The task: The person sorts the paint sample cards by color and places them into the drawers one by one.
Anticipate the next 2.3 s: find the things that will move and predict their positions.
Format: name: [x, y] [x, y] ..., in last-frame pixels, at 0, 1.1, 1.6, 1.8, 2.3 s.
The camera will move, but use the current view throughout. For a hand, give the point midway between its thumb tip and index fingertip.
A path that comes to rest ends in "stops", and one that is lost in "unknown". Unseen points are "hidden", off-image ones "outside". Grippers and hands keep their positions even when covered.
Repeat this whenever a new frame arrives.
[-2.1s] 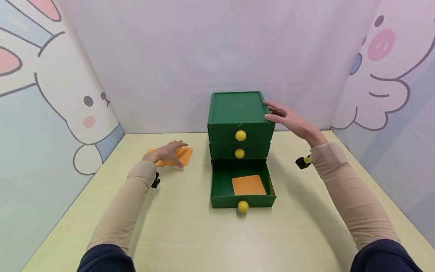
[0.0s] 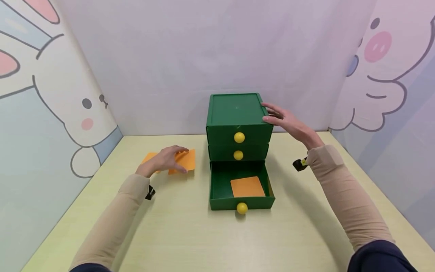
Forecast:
orange paint sample card: [182, 162] [204, 175] [224, 176] [228, 177] [229, 187]
left hand: [187, 163] [208, 180] [228, 181] [232, 183] [227, 180]

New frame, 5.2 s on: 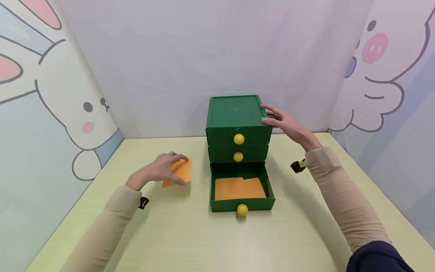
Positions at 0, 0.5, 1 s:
orange paint sample card: [178, 172] [197, 176] [218, 178]
left hand: [185, 174] [204, 179] [225, 182]

